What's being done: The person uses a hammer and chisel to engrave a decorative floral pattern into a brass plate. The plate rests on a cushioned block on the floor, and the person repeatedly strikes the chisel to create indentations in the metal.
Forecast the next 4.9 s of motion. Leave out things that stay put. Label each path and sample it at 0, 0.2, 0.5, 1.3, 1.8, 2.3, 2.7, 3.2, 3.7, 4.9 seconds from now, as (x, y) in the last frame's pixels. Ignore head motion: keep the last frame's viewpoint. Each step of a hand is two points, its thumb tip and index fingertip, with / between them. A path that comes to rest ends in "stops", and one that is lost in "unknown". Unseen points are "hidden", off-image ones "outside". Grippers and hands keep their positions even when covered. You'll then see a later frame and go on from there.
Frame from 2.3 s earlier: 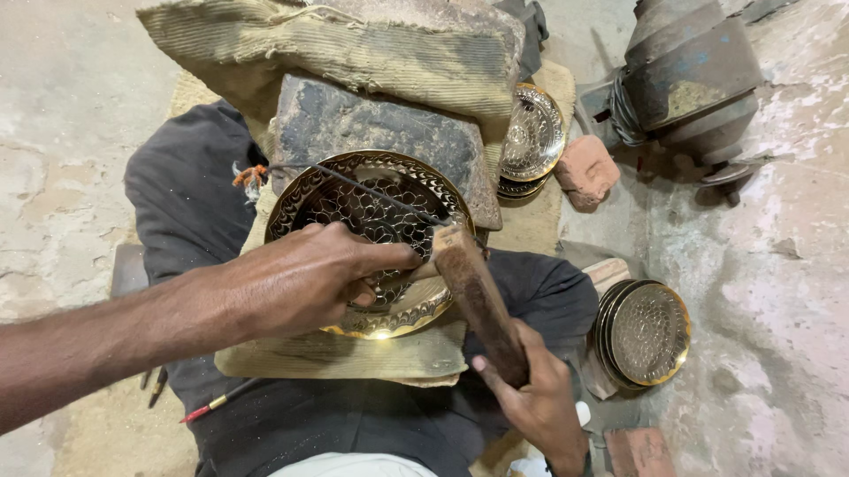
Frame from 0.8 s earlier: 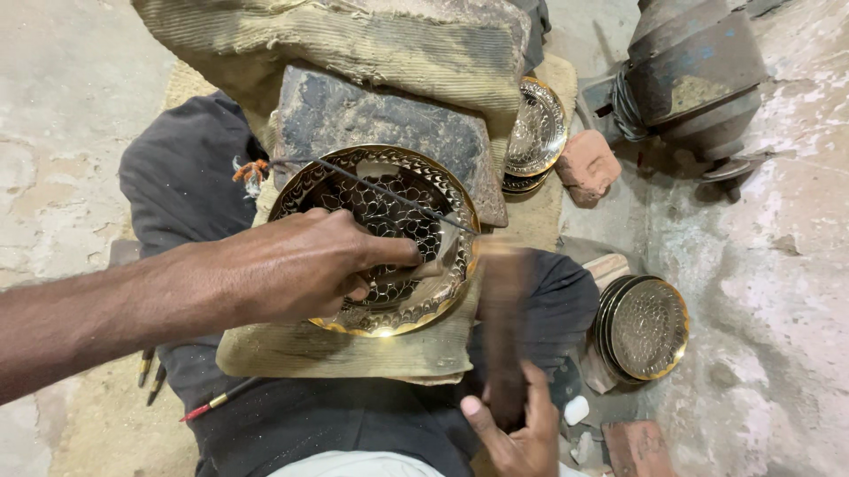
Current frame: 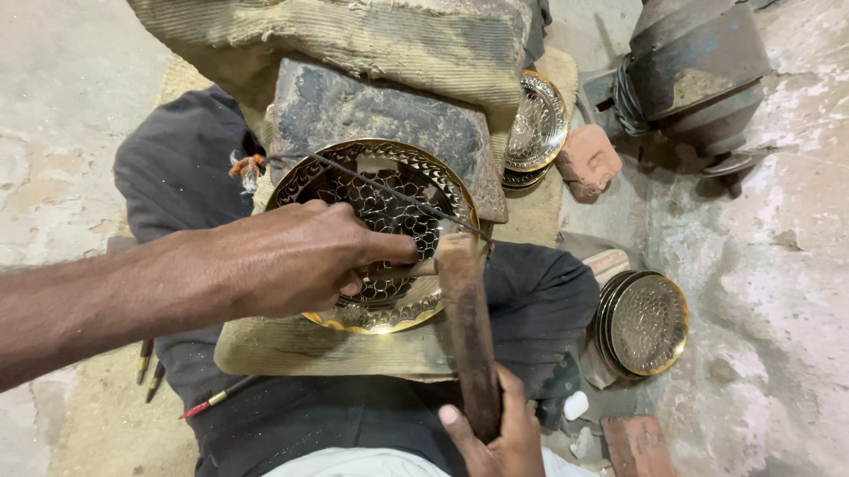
wooden mallet stick: (468, 334) (467, 337) (513, 348) (498, 344) (505, 348) (457, 336) (450, 338) (485, 338) (504, 343) (483, 198)
small chisel with red band: (398, 270) (397, 272) (396, 270) (391, 266) (388, 267) (384, 262) (381, 260) (380, 254) (380, 249) (345, 135)
left hand: (368, 283)/(418, 268) (370, 282)/(417, 269) (359, 279)/(411, 266) (343, 272)/(418, 259) (325, 273)/(402, 256) (321, 260)/(409, 250) (309, 255)/(403, 247) (316, 254)/(415, 242) (326, 251)/(414, 240) (324, 197)/(365, 116)
right hand: (442, 416)/(483, 370) (436, 418)/(476, 374) (458, 411)/(505, 367) (453, 422)/(505, 369) (442, 421)/(514, 359) (412, 434)/(474, 357) (417, 438)/(473, 363) (438, 429)/(505, 364) (443, 419)/(523, 365) (442, 309)/(500, 258)

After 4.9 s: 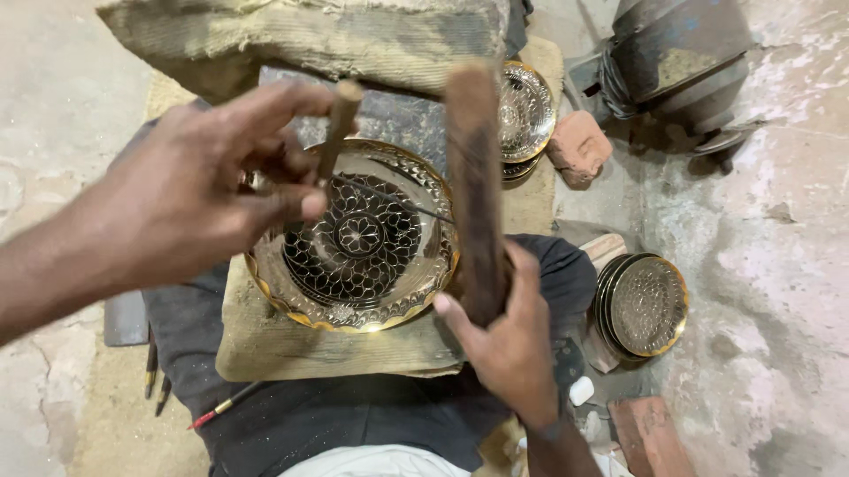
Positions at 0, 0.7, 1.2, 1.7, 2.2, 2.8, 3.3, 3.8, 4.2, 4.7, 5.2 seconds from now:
wooden mallet stick: (476, 192) (446, 129) (433, 178) (481, 206) (488, 215) (500, 219) (472, 255) (527, 249) (535, 257) (484, 273) (496, 272)
small chisel with red band: (333, 139) (378, 239) (384, 256) (380, 255) (383, 257) (388, 258) stops
left hand: (316, 202)/(351, 119) (374, 286)/(389, 219) (359, 287)/(396, 235) (348, 286)/(391, 236) (356, 287)/(395, 244) (357, 285)/(397, 246) (354, 282)/(406, 240) (345, 287)/(412, 242) (339, 281)/(406, 241) (326, 281)/(405, 246) (350, 277)/(415, 240)
right hand: (443, 304)/(496, 250) (460, 248)/(489, 171) (482, 278)/(493, 203) (519, 298)/(523, 234) (517, 313)/(516, 245) (496, 316)/(514, 260) (498, 331)/(507, 278) (493, 335)/(520, 300) (498, 334)/(525, 298) (498, 348)/(518, 297) (504, 345)/(520, 296)

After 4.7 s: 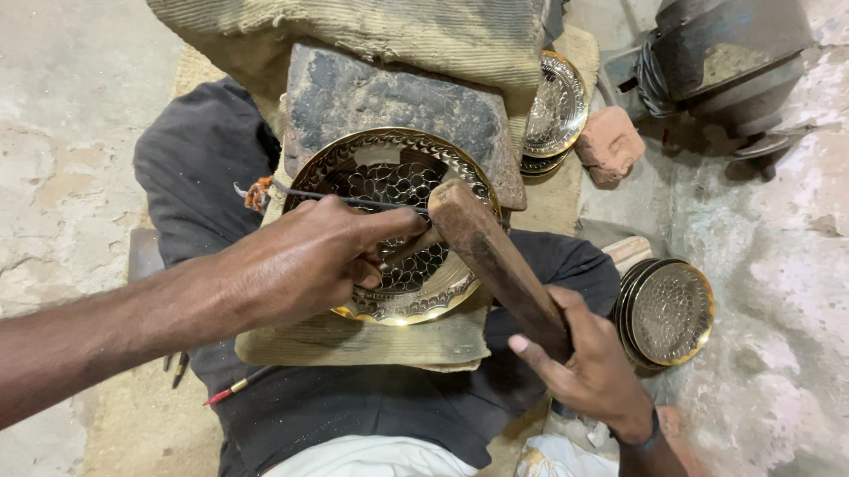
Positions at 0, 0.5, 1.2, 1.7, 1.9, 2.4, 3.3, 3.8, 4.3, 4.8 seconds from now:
wooden mallet stick: (501, 269) (513, 269) (551, 268) (521, 275) (546, 275) (501, 280) (510, 279) (517, 218) (587, 114) (516, 233)
small chisel with red band: (409, 248) (411, 246) (412, 245) (409, 245) (409, 245) (409, 244) (408, 244) (367, 209) (259, 128) (412, 268)
left hand: (342, 267)/(423, 237) (367, 265)/(434, 232) (376, 266)/(432, 233) (374, 269)/(434, 228) (372, 267)/(422, 234) (382, 268)/(438, 231) (368, 258)/(429, 232) (352, 233)/(414, 189) (232, 177)/(251, 112) (400, 293)/(430, 248)
right hand: (510, 346)/(535, 296) (516, 343)/(537, 295) (518, 340)/(542, 303) (507, 356)/(531, 311) (505, 353)/(531, 323) (499, 361)/(523, 317) (497, 361)/(522, 316) (476, 314)/(515, 275) (516, 234)/(562, 197) (521, 308)/(547, 259)

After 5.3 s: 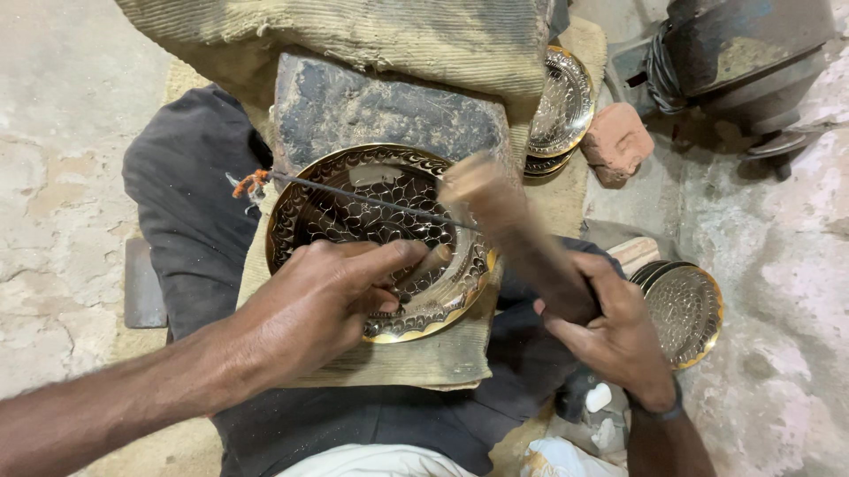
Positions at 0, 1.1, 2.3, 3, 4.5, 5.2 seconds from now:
wooden mallet stick: (521, 241) (553, 253) (520, 278) (556, 276) (570, 280) (526, 293)
small chisel with red band: (414, 274) (420, 265) (423, 266) (424, 262) (420, 259) (420, 256)
left hand: (380, 302)/(425, 250) (370, 285)/(437, 250) (379, 289)/(441, 254) (387, 290)/(444, 255) (387, 282)/(448, 243) (377, 276)/(448, 241)
right hand: (543, 312)/(556, 258) (540, 322)/(561, 279) (524, 354)/(547, 310) (520, 346)/(548, 314) (521, 358)/(547, 321) (511, 378)/(535, 330)

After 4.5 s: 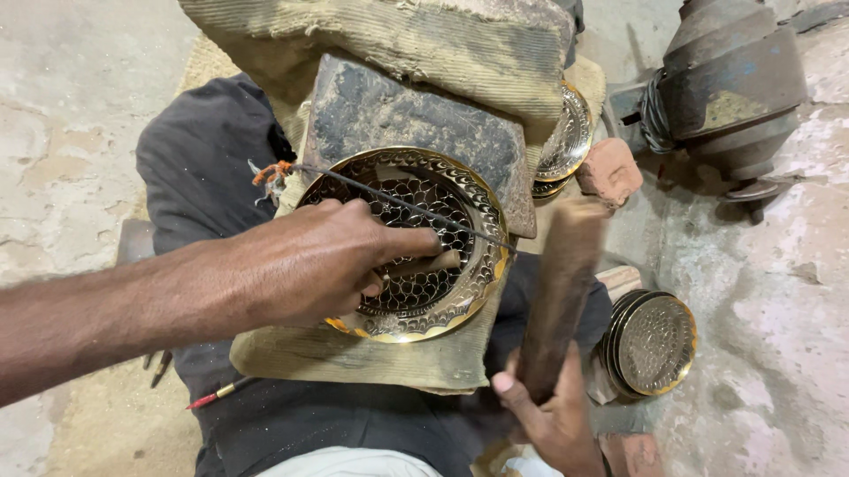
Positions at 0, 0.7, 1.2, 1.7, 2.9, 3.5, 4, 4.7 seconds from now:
wooden mallet stick: (557, 301) (513, 311) (515, 310) (551, 310) (501, 312) (560, 300) (514, 304) (535, 246)
small chisel with red band: (419, 266) (420, 264) (420, 260) (417, 256) (416, 249) (414, 241) (414, 239) (389, 182)
left hand: (385, 286)/(447, 253) (376, 279)/(447, 251) (377, 277)/(445, 247) (376, 273)/(447, 243) (378, 266)/(450, 237) (366, 255)/(448, 225) (373, 256)/(452, 223) (367, 210)/(430, 164)
right hand: (505, 374)/(532, 339) (493, 394)/(519, 348) (497, 393)/(525, 344) (504, 380)/(533, 341) (483, 396)/(511, 345) (497, 380)/(529, 337) (489, 385)/(517, 338) (483, 329)/(518, 295)

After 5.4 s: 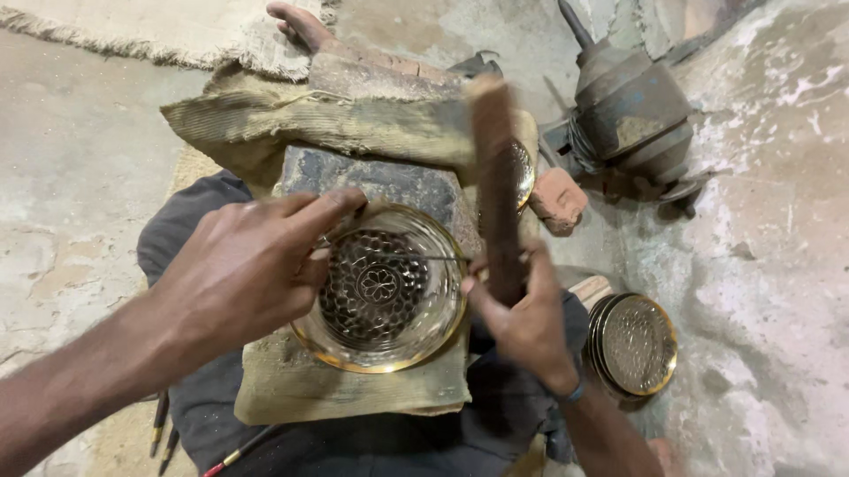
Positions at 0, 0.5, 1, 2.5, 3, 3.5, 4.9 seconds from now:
wooden mallet stick: (497, 192) (465, 261) (458, 274) (477, 283) (511, 265) (497, 280) (532, 292)
small chisel with red band: (332, 225) (398, 308) (394, 306) (399, 305) (405, 301) (408, 304) (412, 305)
left hand: (314, 256)/(357, 199) (392, 350)/(408, 291) (384, 335)/(402, 290) (388, 333)/(415, 292) (381, 333)/(418, 286) (379, 331)/(421, 281) (369, 332)/(428, 286)
right hand: (467, 282)/(498, 253) (491, 329)/(504, 278) (522, 335)/(509, 271) (529, 343)/(510, 289) (516, 329)/(529, 287) (505, 350)/(510, 301) (502, 359)/(527, 324)

